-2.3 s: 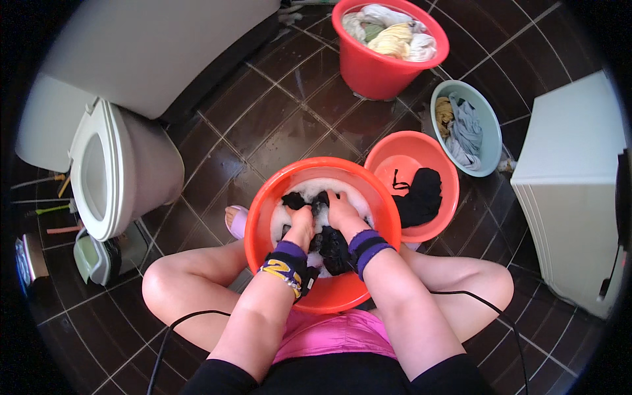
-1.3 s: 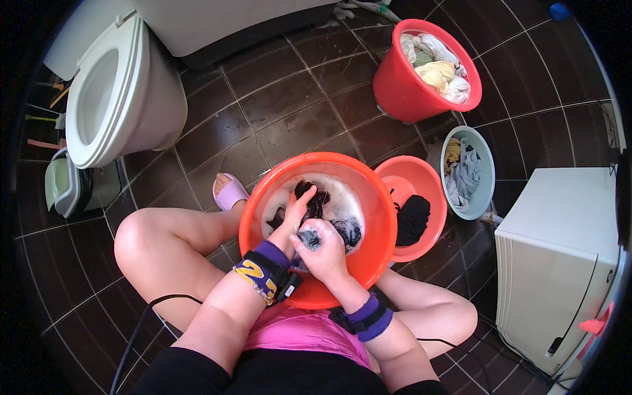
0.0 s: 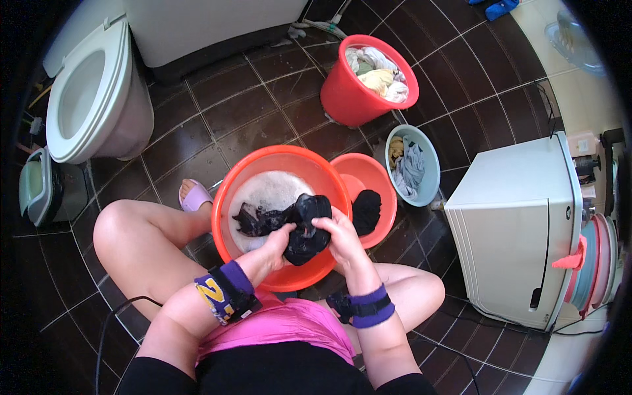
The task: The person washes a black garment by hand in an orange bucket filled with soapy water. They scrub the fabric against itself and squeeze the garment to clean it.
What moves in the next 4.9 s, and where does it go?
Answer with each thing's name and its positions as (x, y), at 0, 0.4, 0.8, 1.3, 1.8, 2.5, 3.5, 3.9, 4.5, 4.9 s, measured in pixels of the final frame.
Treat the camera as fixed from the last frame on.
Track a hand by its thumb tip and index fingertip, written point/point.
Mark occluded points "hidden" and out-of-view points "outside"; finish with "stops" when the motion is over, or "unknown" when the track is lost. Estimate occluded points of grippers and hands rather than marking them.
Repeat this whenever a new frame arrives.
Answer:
wet black garment: (307, 227) (283, 218) (275, 215) (285, 209) (291, 214) (292, 222) (292, 221) (293, 229) (300, 225) (294, 227)
left hand: (293, 223)/(306, 230) (268, 198)/(287, 198) (254, 197)/(275, 196) (280, 199)/(293, 201) (276, 197)/(295, 197) (285, 195)/(299, 200) (293, 201)/(301, 210) (293, 202)/(298, 209) (284, 195)/(291, 193) (289, 200)/(296, 206)
right hand: (315, 219)/(312, 206) (290, 253)/(296, 219) (298, 225)/(295, 210) (288, 209)/(295, 218) (314, 218)/(312, 216) (290, 246)/(298, 218) (282, 224)/(288, 228) (296, 219)/(300, 224) (318, 213)/(313, 206) (296, 203)/(300, 213)

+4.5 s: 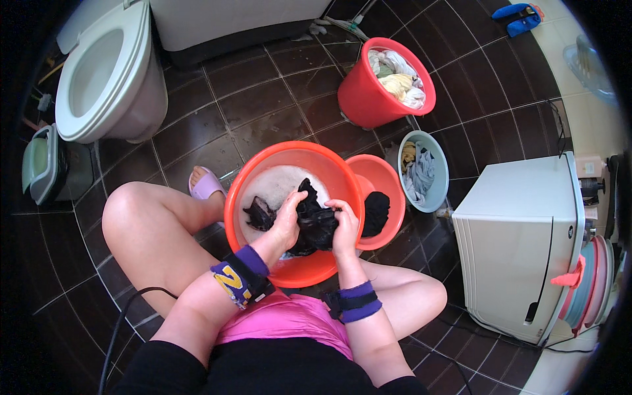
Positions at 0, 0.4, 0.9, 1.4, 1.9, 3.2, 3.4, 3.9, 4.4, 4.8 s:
wet black garment: (314, 222) (309, 224) (306, 215) (308, 211) (315, 219) (313, 224) (321, 220) (320, 207) (306, 177) (281, 189)
left hand: (301, 191)/(308, 189) (305, 196)/(311, 203) (300, 199)/(308, 207) (292, 179)/(307, 178) (309, 185)/(312, 192) (310, 200)/(307, 189) (329, 236)/(323, 203) (344, 197)/(344, 179) (284, 176)/(272, 157) (271, 194)/(265, 175)
right hand: (334, 212)/(329, 204) (314, 200)/(317, 211) (298, 208)/(304, 221) (310, 223)/(326, 217) (331, 219)/(336, 209) (350, 209)/(340, 214) (338, 208)/(329, 205) (293, 249)/(297, 221) (325, 190)/(340, 176) (298, 198)/(298, 185)

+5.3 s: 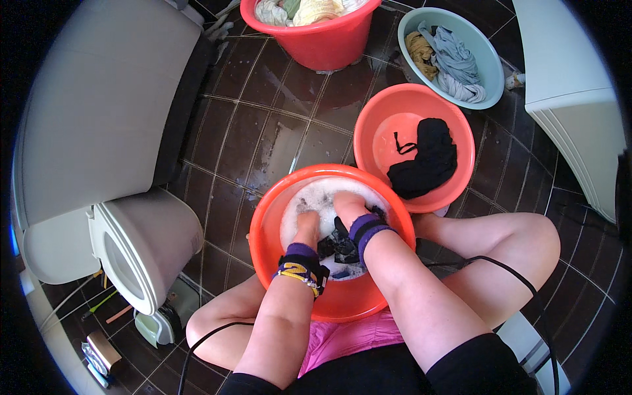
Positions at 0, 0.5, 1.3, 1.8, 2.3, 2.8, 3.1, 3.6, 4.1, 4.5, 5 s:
wet black garment: (330, 225) (314, 227) (336, 255) (318, 236) (315, 263) (317, 239) (307, 264) (325, 240) (321, 254) (325, 258) (303, 258)
left hand: (310, 205)/(303, 204) (302, 208)/(316, 201) (318, 228)/(338, 222) (277, 233)/(301, 223) (293, 247)/(307, 243) (275, 236)/(278, 229) (294, 240)/(310, 230) (314, 234)/(325, 233) (289, 242)/(309, 230) (305, 271)/(317, 257) (260, 254)/(299, 246)
right hand: (335, 199)/(335, 202) (310, 247)/(305, 241) (337, 238)/(343, 238) (323, 239)/(328, 224) (331, 269)/(327, 231) (348, 241)/(342, 216) (301, 303)/(308, 290) (328, 249)/(337, 249) (341, 228)/(356, 224) (316, 235)/(317, 236) (300, 304)/(304, 276)

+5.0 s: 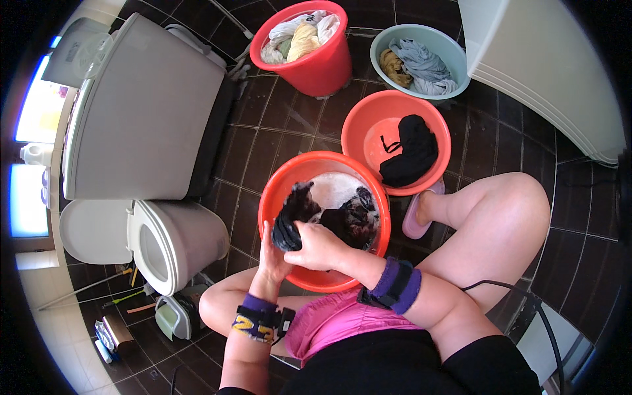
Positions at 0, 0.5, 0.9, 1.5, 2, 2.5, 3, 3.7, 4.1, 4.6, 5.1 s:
wet black garment: (294, 223) (323, 217) (322, 220) (321, 225) (312, 220) (319, 200) (331, 223) (310, 215) (319, 220) (323, 227) (316, 227)
left hand: (263, 222)/(295, 219) (299, 221)/(303, 206) (306, 212)/(323, 207) (279, 211)/(299, 208) (279, 211)/(293, 211) (318, 214)/(305, 209) (325, 217)/(324, 218) (301, 193)/(310, 190) (303, 203)/(319, 197) (308, 210)/(322, 208) (282, 217)/(282, 208)
right hand: (286, 256)/(294, 237) (336, 206)/(336, 188) (310, 214)/(320, 208) (327, 193)/(336, 194) (329, 196)/(337, 198) (336, 201)/(338, 174) (339, 201)/(341, 205) (306, 220)/(301, 214) (306, 214)/(313, 210) (319, 212)/(326, 214) (330, 223)/(334, 214)

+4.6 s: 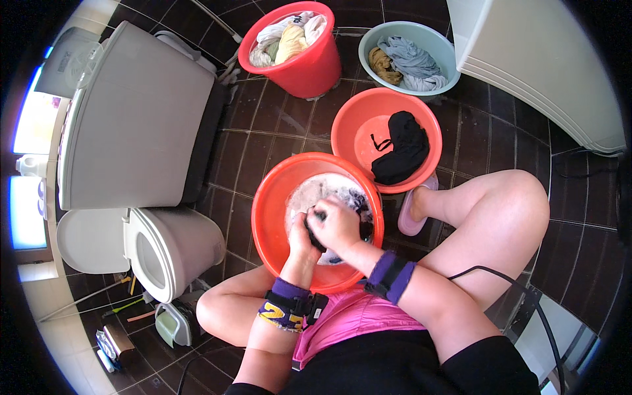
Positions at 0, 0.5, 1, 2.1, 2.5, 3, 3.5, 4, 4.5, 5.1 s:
wet black garment: (316, 228) (309, 228) (313, 223) (311, 228) (305, 223) (303, 223) (304, 230) (316, 231) (280, 226) (286, 202)
left hand: (301, 211)/(315, 209) (275, 219)/(275, 210) (286, 222)/(285, 205) (285, 210)/(295, 212) (264, 217)/(284, 207) (266, 211)/(283, 208) (293, 219)/(303, 208) (301, 208)/(314, 208) (240, 206)/(261, 205) (256, 208)/(259, 203)
right hand: (311, 213)/(319, 214) (323, 223)/(327, 214) (328, 206)/(320, 200) (309, 206)/(319, 200) (316, 215)/(316, 208) (325, 200)/(317, 199) (287, 239)/(299, 234) (309, 207)/(317, 211) (308, 235)/(312, 215) (314, 194)/(321, 179)

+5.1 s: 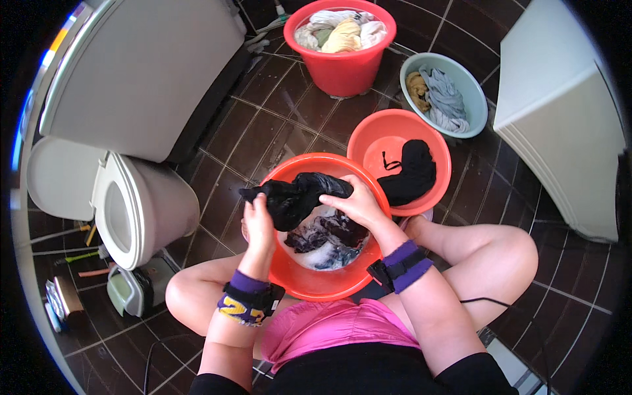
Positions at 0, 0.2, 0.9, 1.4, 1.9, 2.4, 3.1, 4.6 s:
wet black garment: (295, 197) (309, 197) (332, 220) (313, 221) (320, 219) (328, 220) (344, 231) (316, 225)
left hand: (261, 194)/(264, 189) (295, 201)/(288, 195) (317, 209)/(320, 215) (307, 193)/(315, 192) (314, 204)/(315, 204) (297, 197)/(306, 198) (320, 210)/(322, 208) (322, 237)/(300, 200)
right hand: (329, 198)/(337, 184) (333, 194)/(336, 177) (333, 201)/(338, 197) (307, 235)/(300, 227) (304, 212)/(314, 213) (326, 185)/(335, 189) (339, 210)/(340, 202) (326, 226)/(322, 192)

